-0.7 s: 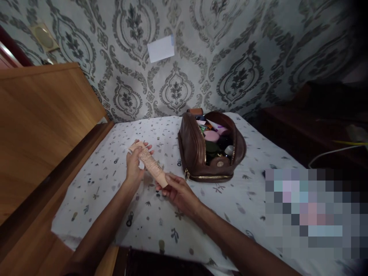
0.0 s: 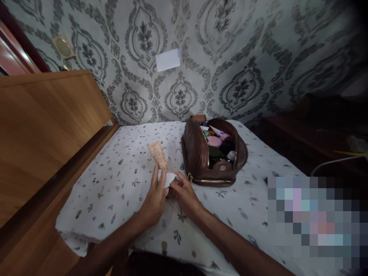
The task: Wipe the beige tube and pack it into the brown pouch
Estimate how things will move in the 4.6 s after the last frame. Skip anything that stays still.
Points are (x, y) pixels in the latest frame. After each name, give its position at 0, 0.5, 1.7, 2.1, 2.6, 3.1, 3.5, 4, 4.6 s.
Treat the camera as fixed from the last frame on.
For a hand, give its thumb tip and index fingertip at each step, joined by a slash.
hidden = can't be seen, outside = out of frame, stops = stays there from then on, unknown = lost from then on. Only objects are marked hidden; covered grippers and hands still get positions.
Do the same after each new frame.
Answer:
beige tube: (160, 160) (160, 180) (159, 181) (162, 182) (164, 168) (154, 195) (156, 192) (152, 193) (146, 194)
white tissue: (169, 179) (161, 176) (145, 179) (151, 184) (163, 195) (148, 202) (150, 191) (146, 173) (135, 177)
left hand: (166, 188)/(165, 169) (155, 180)/(162, 172) (153, 187)/(148, 176) (150, 175)/(149, 178) (164, 191)/(171, 172) (148, 172)/(154, 166) (146, 186)/(150, 180) (146, 179)/(148, 170) (139, 174)/(135, 183)
right hand: (168, 179)/(169, 177) (163, 188)/(165, 182) (164, 184)/(169, 176) (168, 171)/(169, 171) (166, 159)/(165, 164) (151, 170)/(148, 175) (151, 170)/(155, 175) unknown

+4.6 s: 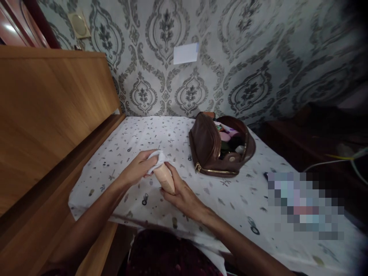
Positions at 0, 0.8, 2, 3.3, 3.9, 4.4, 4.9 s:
beige tube: (164, 176) (201, 176) (274, 140) (231, 138) (230, 137) (234, 136) (234, 136)
white tissue: (156, 159) (178, 191) (175, 160) (177, 164) (178, 164) (177, 154) (205, 117)
left hand: (162, 157)/(156, 165) (183, 186)/(183, 183) (183, 156)/(178, 153) (184, 164)/(180, 160) (184, 164)/(181, 161) (184, 148)/(179, 146) (211, 115)/(209, 115)
right hand: (161, 192)/(162, 161) (201, 164)/(196, 161) (282, 154)/(287, 147) (227, 146)/(232, 139) (236, 149)/(232, 143) (261, 132)/(254, 128) unknown

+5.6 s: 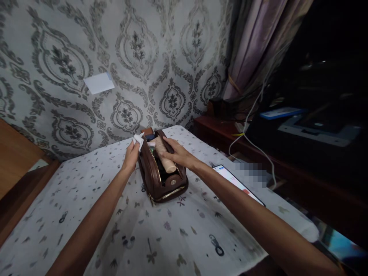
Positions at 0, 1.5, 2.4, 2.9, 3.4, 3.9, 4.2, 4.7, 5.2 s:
white tissue: (139, 140) (163, 148) (156, 140) (126, 139) (112, 170) stops
left hand: (141, 138)/(143, 136) (160, 148)/(162, 151) (157, 137)/(158, 142) (127, 135)/(125, 131) (128, 153)/(126, 157) (150, 126)/(149, 124) (149, 122)/(148, 117) (151, 143)/(157, 135) (170, 189)/(175, 164)
right hand: (158, 153)/(161, 136) (176, 158)/(170, 142) (164, 160)/(167, 144) (166, 159)/(168, 145) (163, 151)/(164, 136) (163, 151)/(164, 137) (163, 151)/(164, 137) (164, 150)/(164, 138) (168, 151)/(165, 141)

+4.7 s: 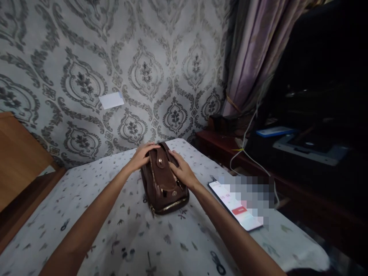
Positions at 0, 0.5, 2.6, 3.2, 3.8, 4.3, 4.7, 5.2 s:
left hand: (155, 154)/(160, 147) (171, 200)/(177, 176) (144, 139)/(146, 150) unknown
right hand: (167, 162)/(166, 150) (170, 162)/(167, 153) (176, 176)/(170, 166) (176, 177)/(170, 166) (174, 178)/(169, 167) (172, 179)/(168, 169) (172, 178)/(165, 169) (170, 178)/(165, 167)

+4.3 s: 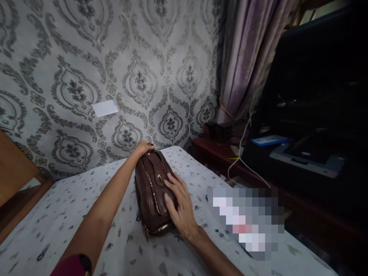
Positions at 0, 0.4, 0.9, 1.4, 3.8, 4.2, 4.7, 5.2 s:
left hand: (156, 148)/(152, 149) (153, 143)/(150, 146) (152, 143)/(150, 147) (143, 148)/(141, 151) (144, 153)/(142, 158) (152, 153)/(149, 153) (159, 150)/(153, 154) (157, 155)/(154, 154)
right hand: (167, 194)/(162, 182) (167, 193)/(160, 182) (165, 193)/(159, 180) (166, 194)/(160, 181) (160, 204)/(157, 188) stops

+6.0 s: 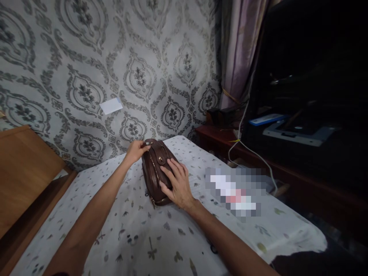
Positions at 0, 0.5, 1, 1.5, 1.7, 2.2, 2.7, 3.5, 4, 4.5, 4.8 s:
left hand: (150, 146)/(146, 150) (162, 143)/(161, 143) (164, 141)/(160, 146) (154, 149)/(150, 148) (149, 149)/(144, 152) (150, 150)/(146, 155) (163, 151)/(164, 146) (171, 164)/(167, 148) (170, 164)/(167, 147) (167, 174)/(164, 150) (154, 155)/(156, 151)
right hand: (162, 180)/(160, 168) (165, 179)/(165, 168) (163, 179)/(164, 167) (163, 181)/(162, 168) (163, 181)/(161, 168) (163, 180)/(161, 168) (171, 173)/(176, 159) (175, 167)/(175, 158) (168, 171)/(176, 158) (167, 172)/(177, 157) (163, 177)/(174, 158)

